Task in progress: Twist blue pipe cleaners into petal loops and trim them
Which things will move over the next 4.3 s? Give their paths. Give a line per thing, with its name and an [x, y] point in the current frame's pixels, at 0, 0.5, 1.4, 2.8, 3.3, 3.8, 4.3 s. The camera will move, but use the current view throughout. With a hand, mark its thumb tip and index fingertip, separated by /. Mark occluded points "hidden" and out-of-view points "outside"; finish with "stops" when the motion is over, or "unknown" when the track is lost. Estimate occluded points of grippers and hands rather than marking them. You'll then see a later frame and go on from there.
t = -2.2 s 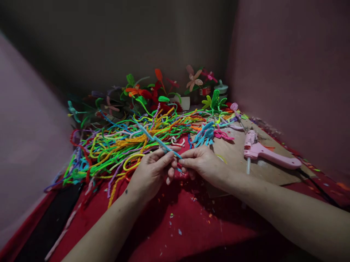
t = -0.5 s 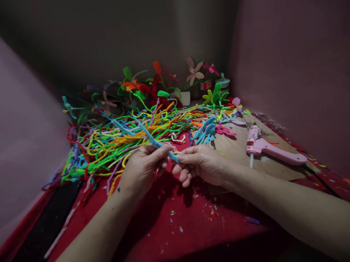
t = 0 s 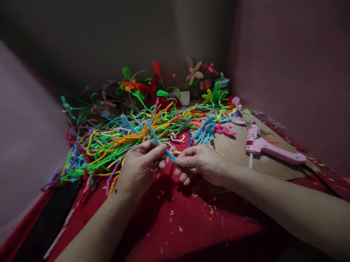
long blue pipe cleaner: [164, 150] [169, 151] [171, 149] [174, 140] [172, 146] [171, 146] [170, 150]
left hand: [169, 147]/[166, 151] [177, 150]/[169, 160] [177, 152]/[173, 160] [173, 151]/[172, 153] [170, 146]/[169, 148] [173, 150]/[171, 150] [168, 145]/[165, 148]
right hand: [174, 161]/[175, 167] [173, 158]/[175, 165] [175, 158]/[177, 163] [174, 144]/[175, 147] [172, 153]/[176, 158] [176, 155]/[177, 159] [173, 156]/[176, 160]

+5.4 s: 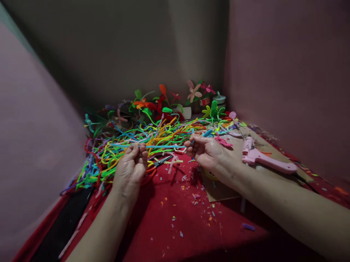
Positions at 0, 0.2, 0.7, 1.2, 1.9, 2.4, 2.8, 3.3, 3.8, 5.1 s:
long blue pipe cleaner: [167, 147] [168, 137] [194, 148] [208, 137] [211, 137] [207, 138] [206, 134] [194, 139] [194, 139] [177, 150]
short blue pipe cleaner piece: hidden hidden hidden hidden hidden [177, 186] [177, 186] [207, 242] hidden hidden
left hand: [137, 146]/[135, 143] [138, 144]/[136, 144] [167, 155]/[167, 154] [140, 171]/[142, 171] [158, 176]/[158, 174] [156, 177]/[157, 176] [151, 173]/[148, 174] [193, 237]/[197, 242] unknown
right hand: [193, 136]/[194, 136] [195, 129]/[194, 128] [176, 152]/[178, 156] [181, 149]/[183, 146] [182, 149]/[183, 145] [178, 151]/[182, 150] [183, 143]/[183, 146] [180, 146]/[182, 149] [177, 151]/[177, 153] [186, 141]/[183, 140]

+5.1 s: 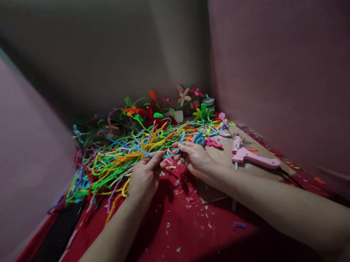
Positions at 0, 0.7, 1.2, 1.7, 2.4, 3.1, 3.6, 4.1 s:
long blue pipe cleaner: [168, 156] [165, 159] [162, 160] [161, 164] [163, 166] [164, 167] [161, 165] [161, 164]
left hand: [165, 154]/[165, 153] [171, 164]/[172, 158] [163, 157]/[162, 155] [161, 157]/[158, 159] [163, 160]/[162, 160] [164, 164]/[163, 160] [163, 161]/[163, 160] [164, 164]/[161, 160]
right hand: [177, 146]/[174, 146] [170, 164]/[167, 174] [167, 166]/[167, 173] [165, 165]/[165, 172] [165, 168]/[166, 165] [167, 169]/[168, 167] [164, 169]/[165, 166] [164, 167]/[166, 166]

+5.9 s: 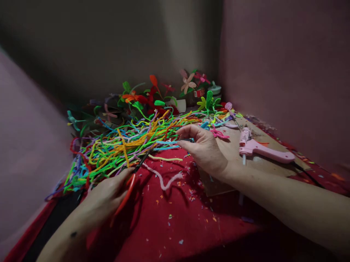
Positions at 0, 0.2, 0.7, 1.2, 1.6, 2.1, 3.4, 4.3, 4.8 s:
long blue pipe cleaner: [170, 146] [170, 144] [172, 146] [171, 148] [172, 150] [173, 151] [182, 136] [176, 128] [170, 137]
red-handled scissors: hidden [137, 170] [148, 169] [151, 171] [152, 172] [153, 173] [137, 174] [145, 149] hidden
bent pale pink pipe cleaner: hidden [162, 170] [164, 171] [164, 172] [163, 173] [164, 173] [175, 156] [175, 156] hidden
right hand: [180, 141]/[177, 136] [181, 140]/[179, 130] [179, 144]/[175, 127] [177, 146]/[174, 129] [176, 146]/[176, 130] [176, 147]/[177, 132] [185, 128]/[190, 122] [185, 127]/[188, 122] [176, 139]/[180, 132]

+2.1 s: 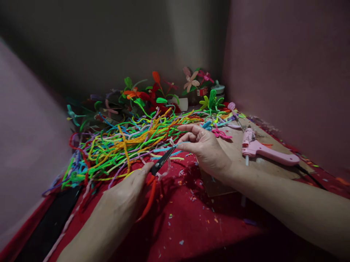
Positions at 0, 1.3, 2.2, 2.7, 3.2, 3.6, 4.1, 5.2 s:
long blue pipe cleaner: [175, 149] [185, 135] [179, 126] [172, 135] [162, 141] [158, 141] [159, 140] [170, 153]
red-handled scissors: [154, 171] [137, 172] [146, 147] hidden hidden hidden hidden hidden
bent pale pink pipe cleaner: [166, 172] [177, 155] [177, 155] hidden hidden hidden hidden hidden
left hand: [145, 183]/[154, 165] [132, 180]/[139, 169] [151, 147]/[147, 146] [169, 146]/[166, 138] [173, 143]/[173, 141] [171, 144]/[171, 143] [174, 146]/[173, 146] [174, 146]/[174, 150]
right hand: [178, 145]/[179, 130] [188, 126]/[193, 120] [189, 125]/[191, 120] [179, 137]/[183, 131] [173, 144]/[175, 150] [173, 153]/[172, 150] [171, 157]/[174, 153] [172, 159]/[173, 160]

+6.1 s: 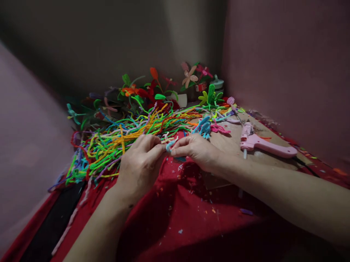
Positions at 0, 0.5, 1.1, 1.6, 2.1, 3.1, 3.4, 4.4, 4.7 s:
long blue pipe cleaner: [171, 148] [162, 160] [166, 146] [166, 147] [170, 158] [173, 161] [173, 159] [173, 146] [174, 145]
left hand: [167, 153]/[168, 155] [167, 156]/[157, 164] [168, 152]/[166, 160] [163, 149]/[163, 151] [165, 153]/[163, 159] [169, 152]/[170, 156] [170, 150]/[169, 153] [176, 155]/[170, 161] [174, 154]/[172, 161]
right hand: [172, 155]/[177, 158] [172, 157]/[170, 165] [170, 155]/[170, 162] [168, 152]/[171, 161] [168, 152]/[168, 158] [166, 161]/[174, 166] [169, 159]/[173, 163] [170, 151]/[172, 151] [172, 151]/[173, 150]

